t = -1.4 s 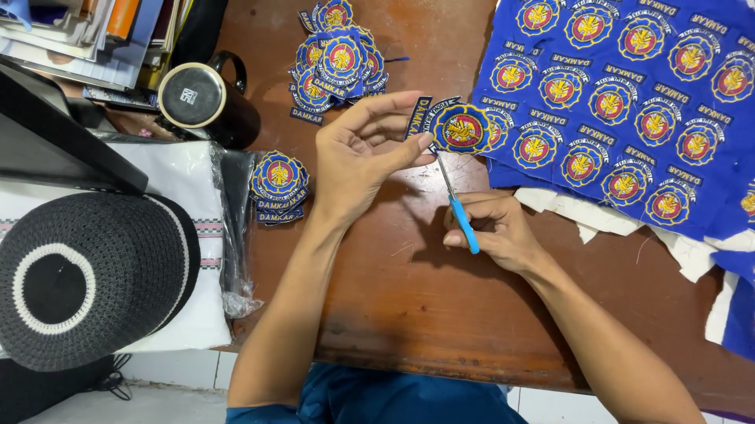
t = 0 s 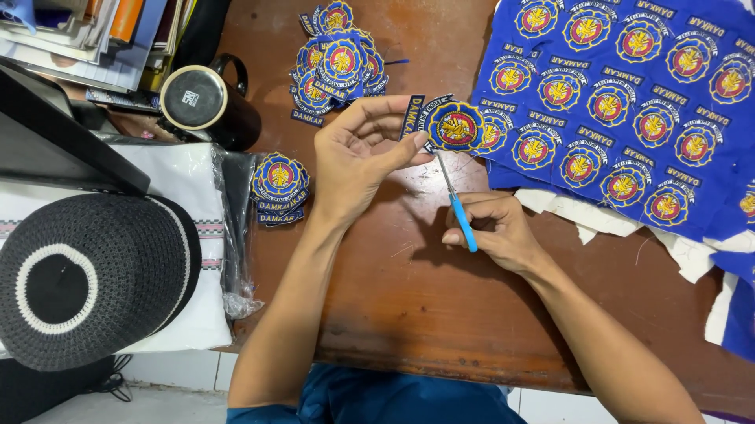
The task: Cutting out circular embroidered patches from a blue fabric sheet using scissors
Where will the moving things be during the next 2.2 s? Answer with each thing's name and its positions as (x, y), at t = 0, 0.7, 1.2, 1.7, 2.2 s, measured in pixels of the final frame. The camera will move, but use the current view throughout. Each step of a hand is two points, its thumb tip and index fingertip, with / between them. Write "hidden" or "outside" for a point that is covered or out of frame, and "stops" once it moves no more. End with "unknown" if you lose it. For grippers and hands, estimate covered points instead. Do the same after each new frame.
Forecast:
round embroidered DAMKAR patch: (451, 126) (449, 154) stops
left hand: (429, 139)/(412, 100) (427, 145)/(421, 119) stops

